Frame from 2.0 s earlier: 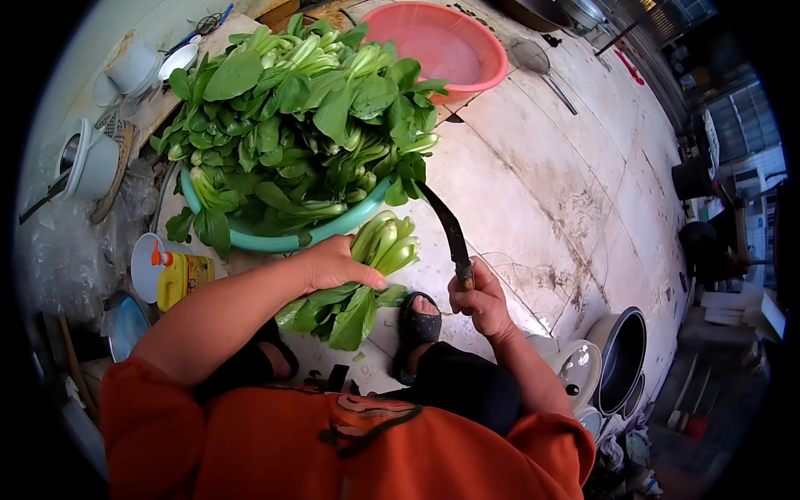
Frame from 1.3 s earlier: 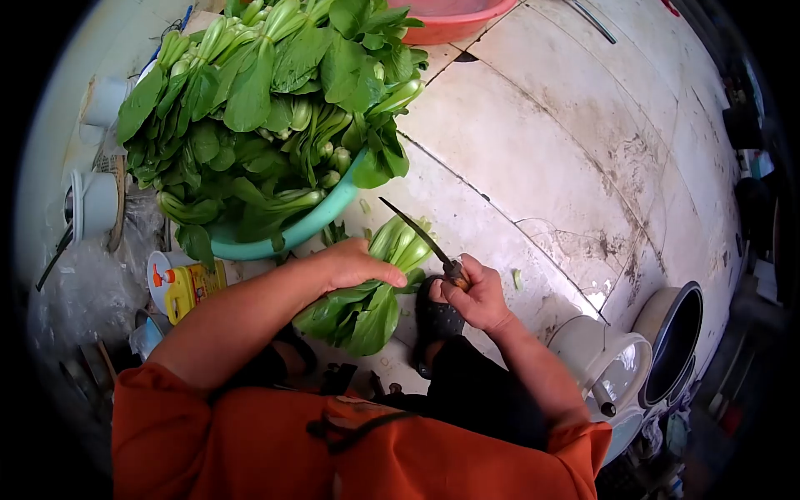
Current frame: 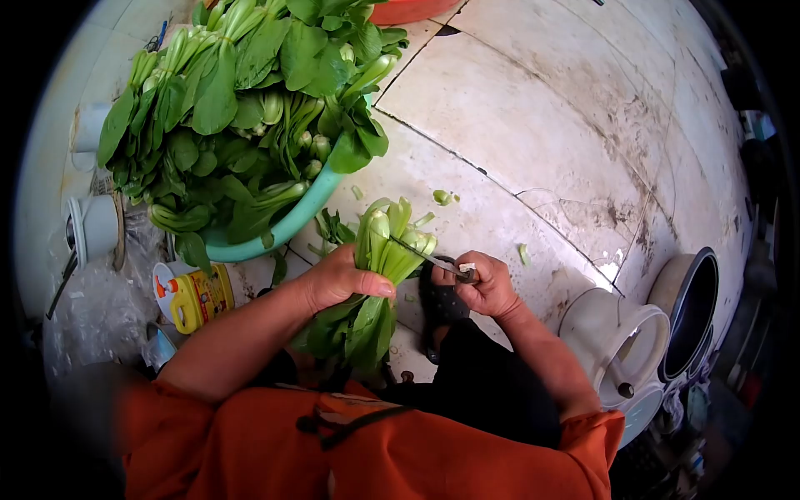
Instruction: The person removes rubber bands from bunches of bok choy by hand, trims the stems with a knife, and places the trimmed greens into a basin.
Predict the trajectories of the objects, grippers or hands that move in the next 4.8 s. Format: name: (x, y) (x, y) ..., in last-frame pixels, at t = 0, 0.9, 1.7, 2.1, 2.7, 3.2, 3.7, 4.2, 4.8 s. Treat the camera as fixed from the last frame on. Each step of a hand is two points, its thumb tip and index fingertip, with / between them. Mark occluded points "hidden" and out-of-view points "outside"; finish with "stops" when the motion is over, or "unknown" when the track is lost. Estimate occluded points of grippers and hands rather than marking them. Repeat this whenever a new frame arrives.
curved knife with wooden handle: (434, 260) (451, 252) (429, 266) (416, 276) (410, 278) (448, 266) (423, 273) (434, 239) (466, 248)
bunch of bok choy: (372, 278) (368, 265) (379, 290) (385, 297) (381, 296) (387, 302) (381, 279) (366, 253) (384, 261)
left hand: (388, 287)/(405, 264) (396, 284)/(410, 254) (410, 309)/(408, 276) (412, 321)/(421, 280) (404, 318)/(405, 280) (425, 328)/(429, 290) (409, 297)/(405, 253) (392, 265)/(396, 215) (417, 251)/(415, 219)
right hand: (459, 283)/(458, 273) (471, 271)/(471, 258) (453, 284)/(453, 270) (445, 285)/(442, 267) (444, 286)/(442, 267) (462, 287)/(462, 271) (456, 284)/(453, 269) (453, 276)/(461, 259) (470, 286)/(477, 286)

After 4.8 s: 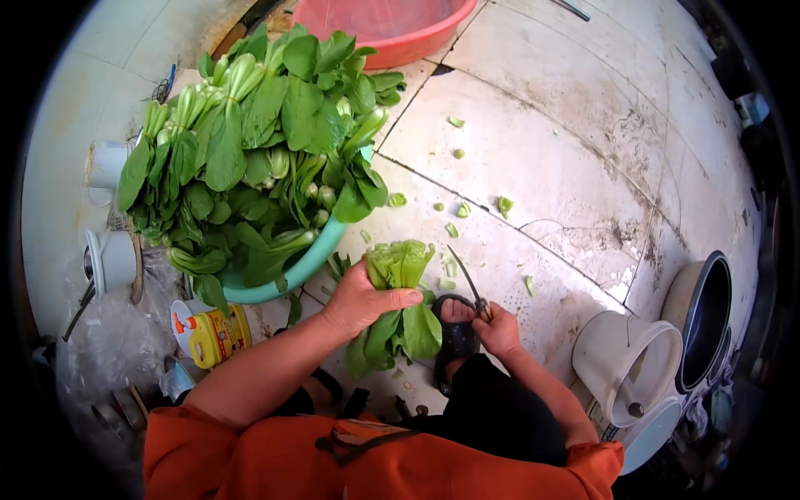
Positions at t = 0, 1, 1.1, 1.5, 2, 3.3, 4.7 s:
curved knife with wooden handle: (471, 285) (467, 278) (463, 269) (287, 260) (278, 249) (261, 259) (232, 265)
bunch of bok choy: (396, 300) outside stops
left hand: (416, 294)/(415, 264) (260, 336)/(267, 306) (219, 362)/(222, 332) (182, 330)/(186, 310) (179, 355)/(179, 330) (175, 361)/(178, 333) (183, 353)/(184, 324)
right hand: (477, 321)/(484, 320) (476, 309)/(485, 312) (474, 302)/(480, 302) (371, 272)/(380, 256) (346, 238)/(345, 217) (309, 213)/(322, 209) (253, 81)/(279, 88)

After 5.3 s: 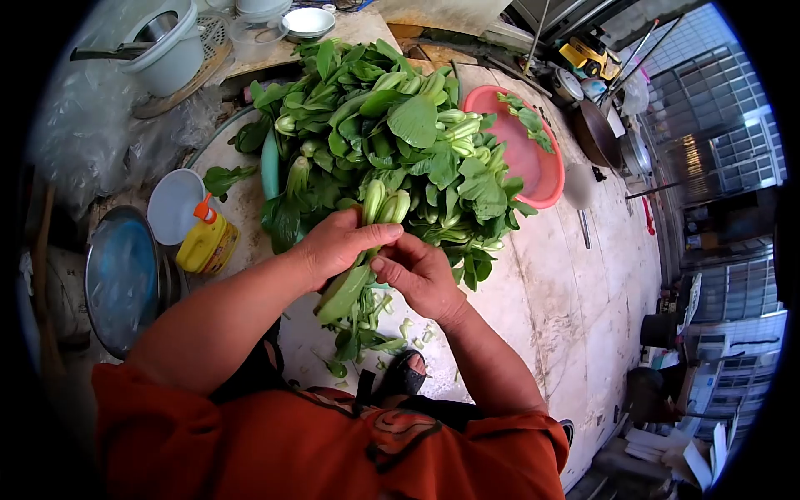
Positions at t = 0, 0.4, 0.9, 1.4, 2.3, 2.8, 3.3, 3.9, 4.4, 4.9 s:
curved knife with wooden handle: (432, 270) (432, 270) (432, 270) (432, 270) (432, 270) (432, 274) (432, 279) (449, 285) (444, 327) (442, 334)
bunch of bok choy: (369, 244) (356, 223) (344, 221) (367, 242) (359, 234) (371, 265) (369, 296) (375, 300) (426, 334) (435, 343)
left hand: (395, 227)/(398, 226) (389, 222)/(382, 215) (375, 231)/(372, 210) (389, 242)/(393, 224) (382, 235)/(380, 223) (403, 276)/(398, 234) (387, 306)/(390, 275) (388, 314)/(390, 287) (436, 340)/(432, 328) (443, 350)/(441, 344)
right hand: (374, 266)/(373, 248) (501, 162)/(506, 169) (510, 179)/(504, 184) (381, 256)/(392, 241) (502, 211)/(499, 205) (385, 293)/(401, 269) (448, 285)/(452, 277) (453, 305)/(456, 294) (451, 346)/(459, 339) (447, 352)/(454, 342)

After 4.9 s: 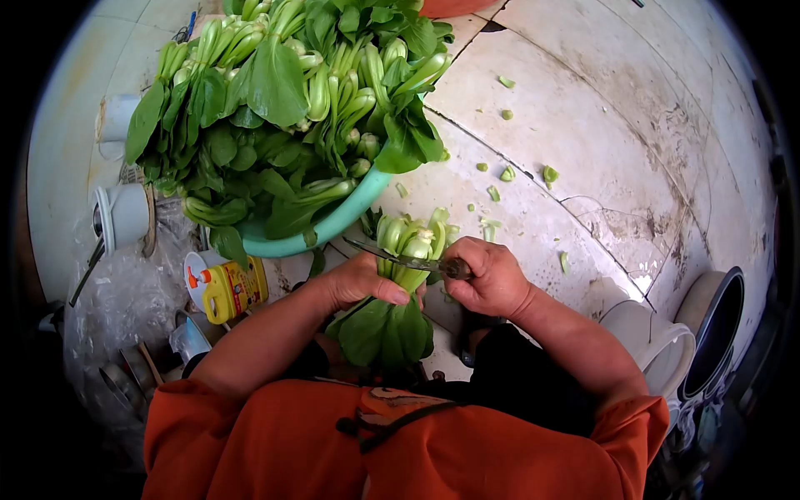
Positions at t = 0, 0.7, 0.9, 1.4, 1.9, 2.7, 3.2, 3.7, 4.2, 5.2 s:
curved knife with wooden handle: (415, 262) (416, 261) (418, 258) (428, 242) (453, 223) (413, 267) (409, 274) (449, 279) (451, 277) (435, 268)
bunch of bok choy: (398, 287) (398, 289) (401, 287) (413, 284) (412, 282) (394, 286) (392, 296) (389, 301) (401, 307) (400, 289)
left hand: (405, 299)/(425, 278) (408, 303)/(426, 266) (413, 299)/(425, 262) (420, 306)/(431, 262) (417, 295)/(430, 262) (410, 300)/(420, 259) (402, 312)/(419, 279) (391, 327)/(419, 286) (407, 339)/(438, 292) (421, 299)/(411, 274)
right hand: (451, 282)/(451, 263) (435, 291)/(433, 268) (435, 284)/(431, 264) (437, 281)/(442, 271) (439, 264)/(435, 259) (448, 288)/(443, 274) (444, 295)/(444, 277) (464, 293)/(466, 285) (470, 286)/(465, 277) (455, 287)/(453, 274)

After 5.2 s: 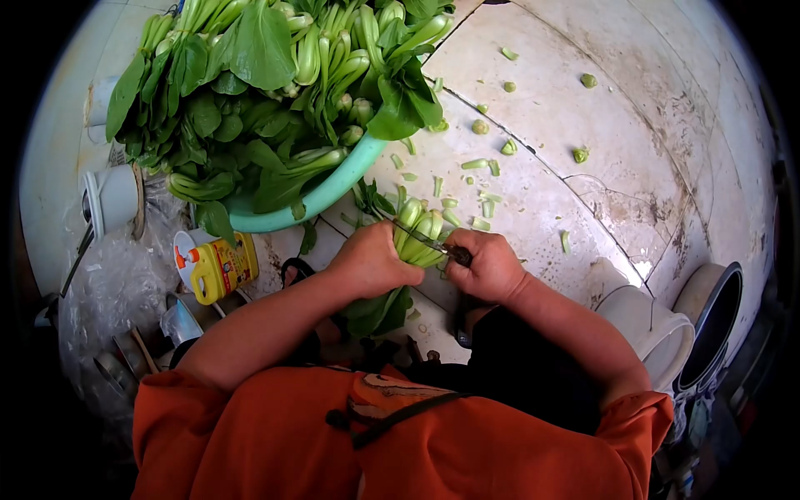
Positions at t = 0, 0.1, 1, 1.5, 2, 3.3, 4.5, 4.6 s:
curved knife with wooden handle: (432, 242) (434, 239) (450, 237) (452, 229) (443, 235) hidden (517, 220) (517, 220)
bunch of bok choy: (394, 265) (395, 265) (392, 258) (398, 256) (388, 256) outside outside outside
left hand: (416, 277)/(406, 250) (412, 272)/(405, 244) (417, 260)/(402, 224) (426, 255)/(411, 212) (416, 268)/(421, 235) unknown
right hand: (453, 264)/(451, 250) (457, 267)/(457, 251) (469, 271)/(470, 261) (468, 261)/(468, 248) (463, 264)/(461, 248) (478, 253)/(484, 249) (256, 313)/(260, 306) (344, 298)/(354, 280)

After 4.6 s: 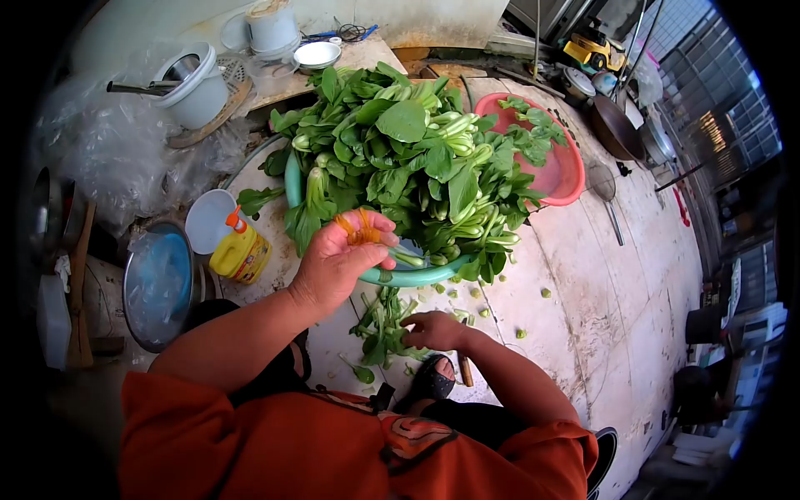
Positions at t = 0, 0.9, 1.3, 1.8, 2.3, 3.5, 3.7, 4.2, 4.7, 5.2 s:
bunch of bok choy: hidden (406, 124) (344, 168) (327, 166) (312, 158) (325, 173) (330, 176) (361, 239) (402, 303) (442, 331)
left hand: (381, 251)/(388, 227) (359, 231)/(376, 219) (345, 142)/(364, 155) (340, 151)/(351, 151) (317, 148)/(337, 128) (334, 158)/(344, 157) (331, 157)/(358, 152) (380, 234)/(397, 215) (410, 321)/(426, 287) (449, 345)/(450, 331)
right hand: (406, 343)/(407, 337) (414, 110)/(430, 124) (352, 166)/(357, 152) (396, 97)/(423, 105) (358, 104)/(361, 87) (397, 149)/(403, 134) (346, 173)/(358, 152) (377, 261)/(393, 223) (479, 364)/(486, 360) (468, 373)/(472, 373)

